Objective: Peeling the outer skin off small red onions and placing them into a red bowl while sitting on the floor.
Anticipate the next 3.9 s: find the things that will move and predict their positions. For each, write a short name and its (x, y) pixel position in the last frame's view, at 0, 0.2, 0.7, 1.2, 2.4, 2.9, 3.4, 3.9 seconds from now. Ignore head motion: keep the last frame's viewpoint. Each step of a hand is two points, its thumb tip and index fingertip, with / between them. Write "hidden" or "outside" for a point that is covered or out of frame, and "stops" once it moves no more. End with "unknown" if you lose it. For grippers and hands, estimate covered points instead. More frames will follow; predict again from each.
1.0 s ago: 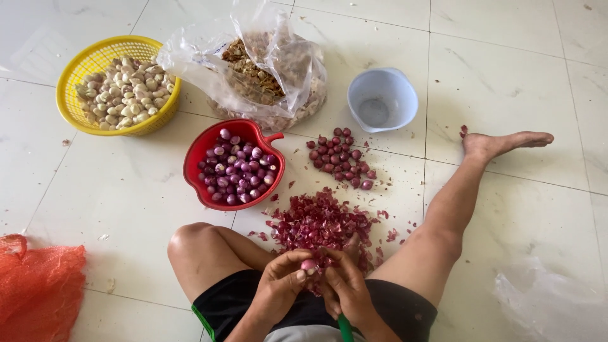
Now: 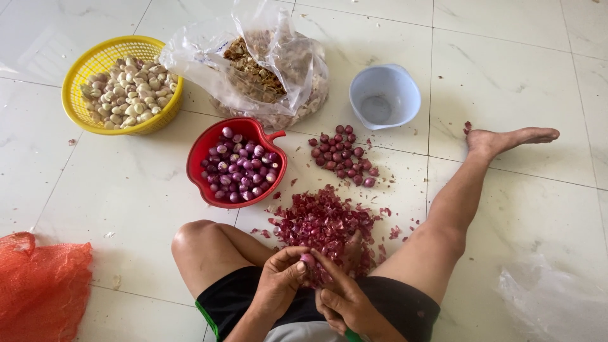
green-handled knife: (334, 302) (333, 302) (341, 300) (331, 301) (337, 299) (348, 302) (332, 302) (346, 304)
right hand: (323, 290)/(313, 250) (324, 291)/(313, 252) (336, 276)/(313, 262) (323, 289)/(315, 256) (329, 282)/(321, 250) (339, 276)/(335, 240) (322, 289)/(313, 257) (335, 282)/(330, 245)

